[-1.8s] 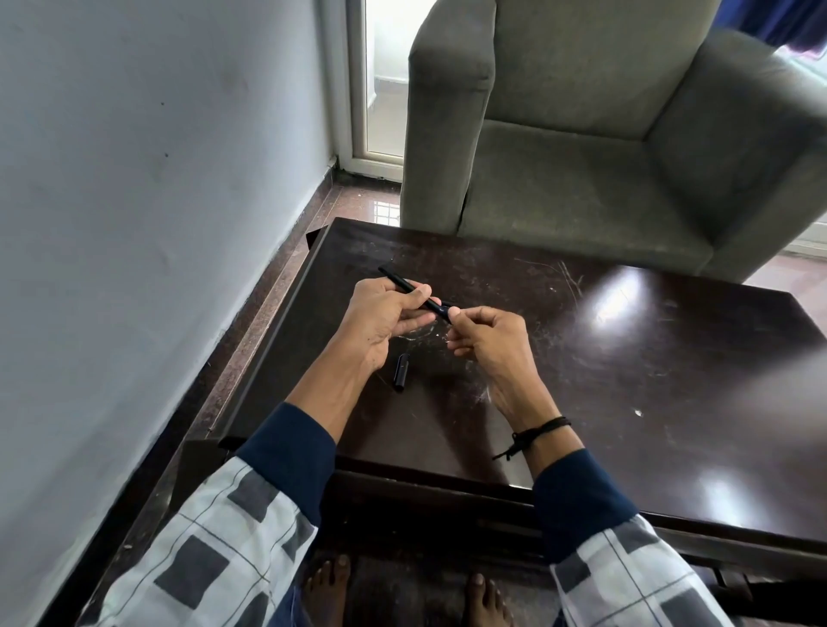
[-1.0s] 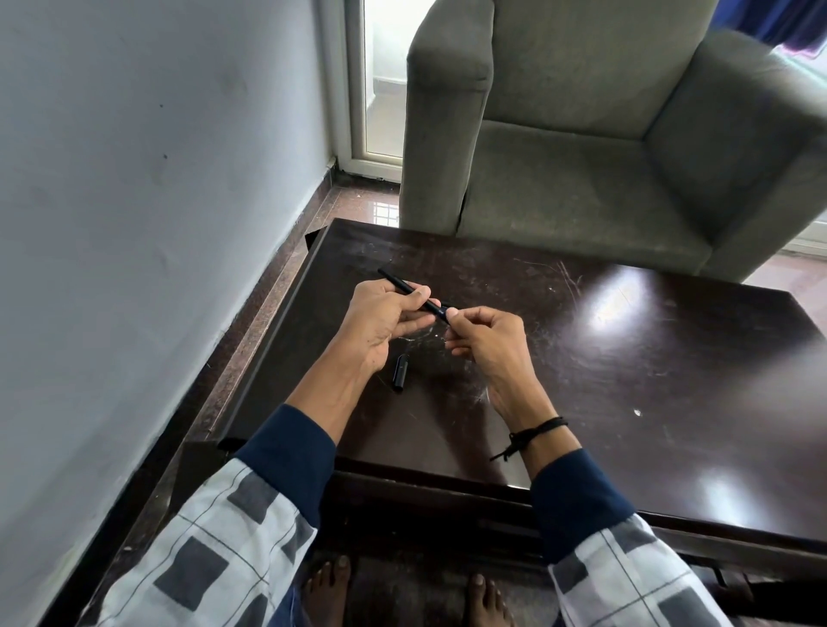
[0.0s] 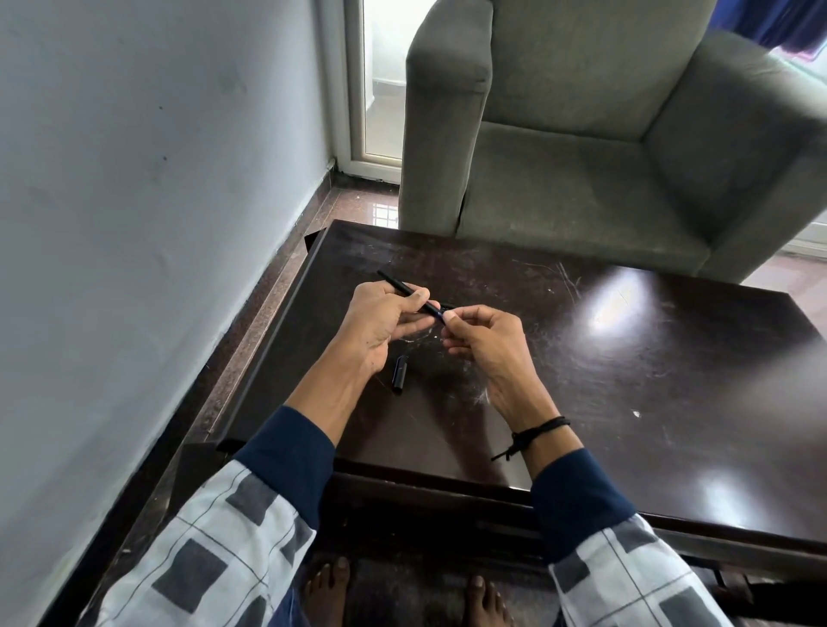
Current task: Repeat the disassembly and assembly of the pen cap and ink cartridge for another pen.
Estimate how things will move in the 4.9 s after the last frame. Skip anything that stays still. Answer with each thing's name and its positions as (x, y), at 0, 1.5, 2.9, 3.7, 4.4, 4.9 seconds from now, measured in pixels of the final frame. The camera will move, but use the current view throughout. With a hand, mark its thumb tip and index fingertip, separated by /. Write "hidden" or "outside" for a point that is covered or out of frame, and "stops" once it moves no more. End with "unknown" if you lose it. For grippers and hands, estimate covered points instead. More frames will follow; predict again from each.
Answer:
black pen barrel: (408, 291) (385, 280) (379, 278) (374, 277) (305, 264) (296, 265)
blue-black pen tip section: (441, 315) (462, 354) (464, 375) stops
blue ink refill: hidden (438, 316) (519, 284) (545, 391) (539, 389) (533, 387)
left hand: (424, 298)/(425, 295) (402, 287)/(405, 285) (396, 282)/(397, 280) (392, 282)/(392, 278) (328, 266)/(325, 266) (316, 263)/(317, 264)
right hand: (446, 314)/(444, 319) (463, 362)/(462, 353) (563, 277)/(559, 282) (519, 343)/(540, 355) (462, 321)/(469, 330) (336, 387)/(319, 383)

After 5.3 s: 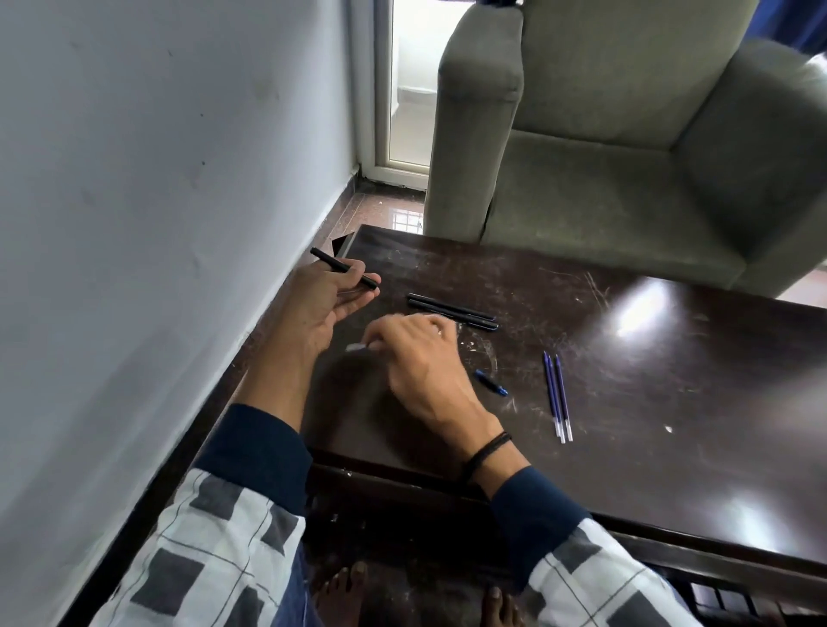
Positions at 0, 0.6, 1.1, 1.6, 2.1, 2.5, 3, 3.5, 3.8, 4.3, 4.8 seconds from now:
black pen barrel: (344, 268) (387, 281) (384, 282) (398, 287) (398, 288) (397, 286) (398, 286) (402, 287) (407, 290) (420, 296) (421, 296)
blue-black pen tip section: (491, 383) (491, 383) (491, 383) (491, 383) (491, 383) (491, 383) (474, 348) (467, 332) (461, 329) (457, 323) (461, 320)
blue ink refill: (366, 345) (430, 311) (427, 308) (434, 310) (437, 312) (438, 314) (439, 315) (442, 316) (444, 316) hidden hidden
left hand: (364, 268)/(363, 269) (406, 286)/(406, 284) (400, 288)/(400, 284) (415, 292)/(414, 288) (415, 293)/(414, 290) (413, 293)/(412, 289) (413, 291)/(413, 289) (419, 294)/(418, 290) (426, 297)/(425, 294) (438, 302)/(438, 300) (441, 302)/(440, 300)
right hand: (382, 345)/(370, 341) (441, 319)/(437, 316) (432, 318)/(441, 314) (437, 322)/(441, 315) (450, 323)/(447, 317) (476, 331)/(480, 323) (479, 356)/(477, 349) (470, 339)/(465, 333) (465, 337)/(462, 329) (458, 331)/(456, 320) (460, 331)/(461, 320)

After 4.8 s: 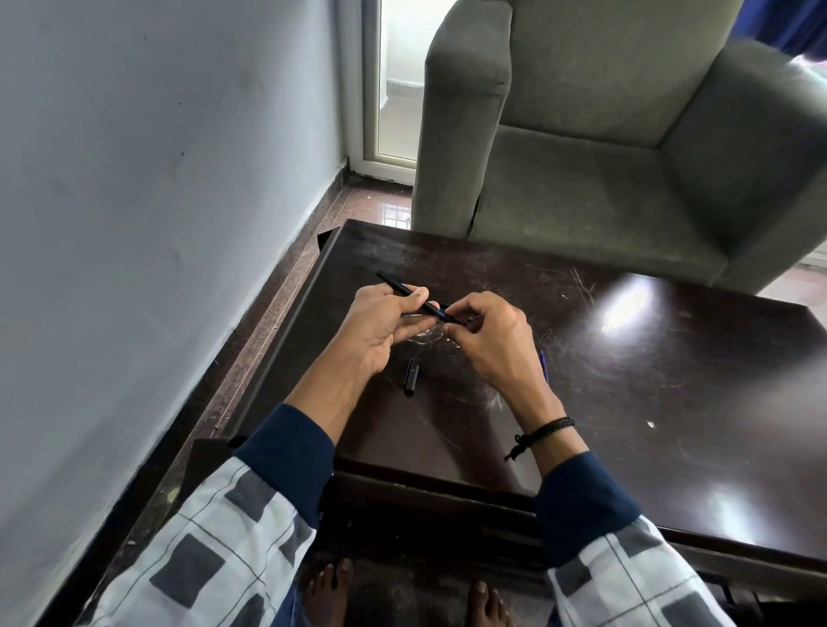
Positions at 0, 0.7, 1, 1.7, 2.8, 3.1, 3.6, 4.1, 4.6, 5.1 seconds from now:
right hand: (445, 327)/(447, 317) (455, 316)/(454, 312) (452, 317)/(454, 310) (452, 306)/(457, 304) (455, 309)/(451, 323) (453, 310)/(453, 323) (452, 309)/(451, 321) (446, 318)/(452, 316) (451, 314)/(452, 320) (451, 308)/(450, 317)

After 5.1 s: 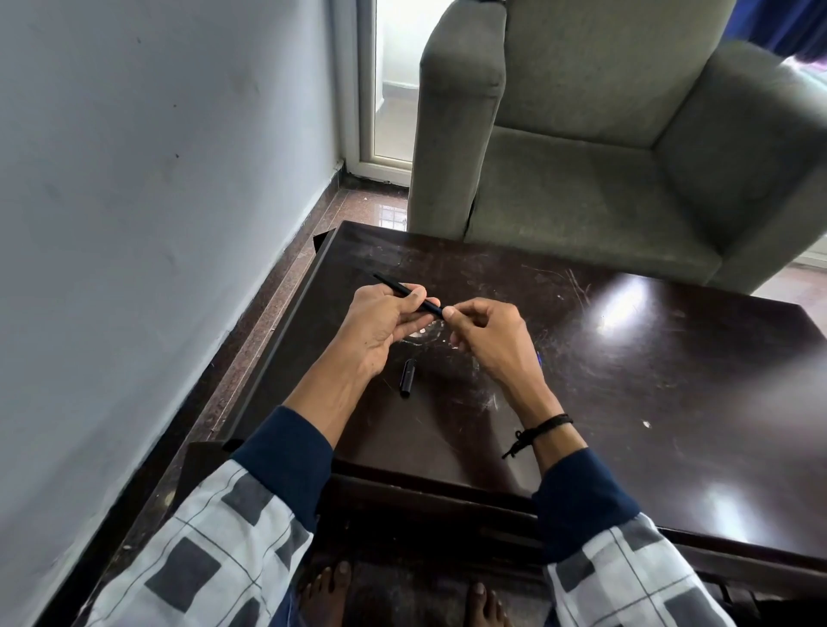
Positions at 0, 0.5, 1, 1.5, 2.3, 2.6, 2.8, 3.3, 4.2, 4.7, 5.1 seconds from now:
black pen barrel: (407, 293) (407, 293) (406, 294) (407, 294) (390, 289) (384, 287) (382, 285) (376, 286) (410, 302) (419, 311) (435, 312)
black pen cap: (407, 379) (407, 379) (407, 379) (407, 379) (407, 379) (407, 379) (421, 364) (454, 331) (449, 324) (459, 325) (472, 321)
blue-black pen tip section: (439, 313) (444, 314) (441, 314) (441, 313) (431, 311) (430, 311) (428, 308) (422, 308) hidden hidden hidden
left hand: (422, 295)/(424, 294) (422, 296)/(425, 294) (423, 297)/(426, 295) (423, 297)/(425, 295) (400, 287)/(402, 284) (390, 283)/(393, 278) (389, 283)/(391, 278) (383, 282)/(385, 280) (418, 300)/(419, 298) (426, 309)/(430, 309) (391, 284)/(373, 280)
right hand: (447, 310)/(446, 318) (443, 319)/(447, 319) (450, 313)/(446, 324) (447, 319)/(446, 322) (440, 315)/(443, 314) (408, 368)/(386, 374) (416, 382)/(386, 379) (448, 340)/(444, 325) (444, 329)/(445, 313) (460, 331)/(453, 317) (473, 323)/(466, 310)

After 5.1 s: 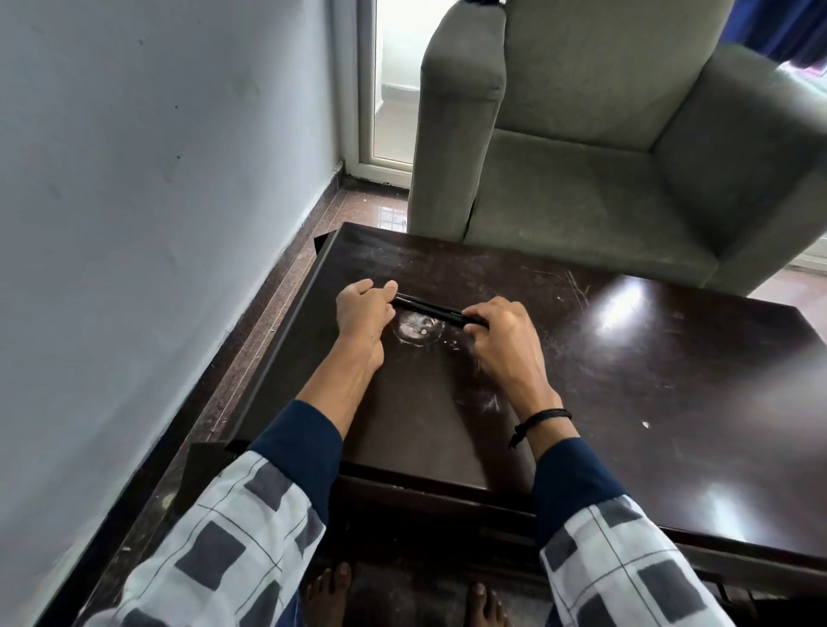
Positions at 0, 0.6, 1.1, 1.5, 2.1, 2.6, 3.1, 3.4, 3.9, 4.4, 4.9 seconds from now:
blue ink refill: (545, 393) (545, 393) (545, 393) (546, 398) (410, 397) (335, 390) (360, 369) (360, 369) (344, 374) stops
pair of blue ink refills: (537, 377) (537, 377) (537, 377) (534, 395) (390, 397) (325, 389) (343, 372) stops
left hand: (393, 285)/(374, 281) (395, 298)/(394, 285) (401, 299)/(402, 286) (391, 292)/(392, 278) (356, 271)/(357, 258) (344, 263)/(344, 251) (347, 262)/(347, 250) (361, 268)/(361, 256) (356, 263)/(356, 252) (358, 264)/(358, 253) (375, 273)/(374, 260)
right hand: (474, 324)/(467, 311) (465, 328)/(462, 315) (524, 319)/(526, 315) (529, 377)/(541, 371) (415, 376)/(414, 373) (351, 354)/(350, 354) (445, 309)/(445, 294) (409, 333)/(408, 330) (359, 367)/(353, 361) (370, 353)/(366, 350) (444, 323)/(438, 311)

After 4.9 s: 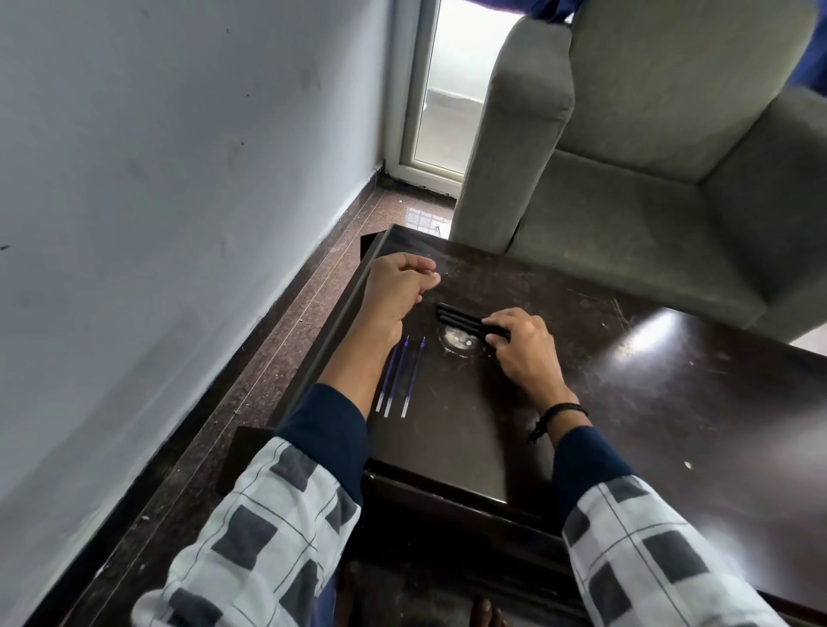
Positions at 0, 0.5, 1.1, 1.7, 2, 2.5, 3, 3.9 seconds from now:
black pen barrel: (479, 334) (527, 380) (531, 401) (534, 406) (552, 413) (543, 411) (548, 416) (551, 418)
blue ink refill: (413, 376) (426, 390) (402, 390) (403, 383) (404, 380) (404, 380) (404, 380) hidden
pair of blue ink refills: (392, 375) (394, 383) (398, 397) (419, 371) stops
pair of black pens: (476, 321) (515, 372) (521, 397) (517, 399) (525, 403) (526, 408) (533, 411) (532, 411)
left hand: (435, 280)/(435, 268) (448, 368)/(433, 338) (413, 368)/(409, 351) (497, 382)/(492, 371) (518, 395)/(512, 373) (524, 408)/(522, 377) (528, 403)/(528, 378) (486, 345)/(488, 333)
right hand: (491, 337)/(484, 324) (550, 382)/(525, 368) (562, 390)/(518, 383) (539, 371)/(544, 356) (532, 377)/(533, 349) (545, 388)/(543, 360) (549, 384)/(549, 358) (542, 368)/(549, 358)

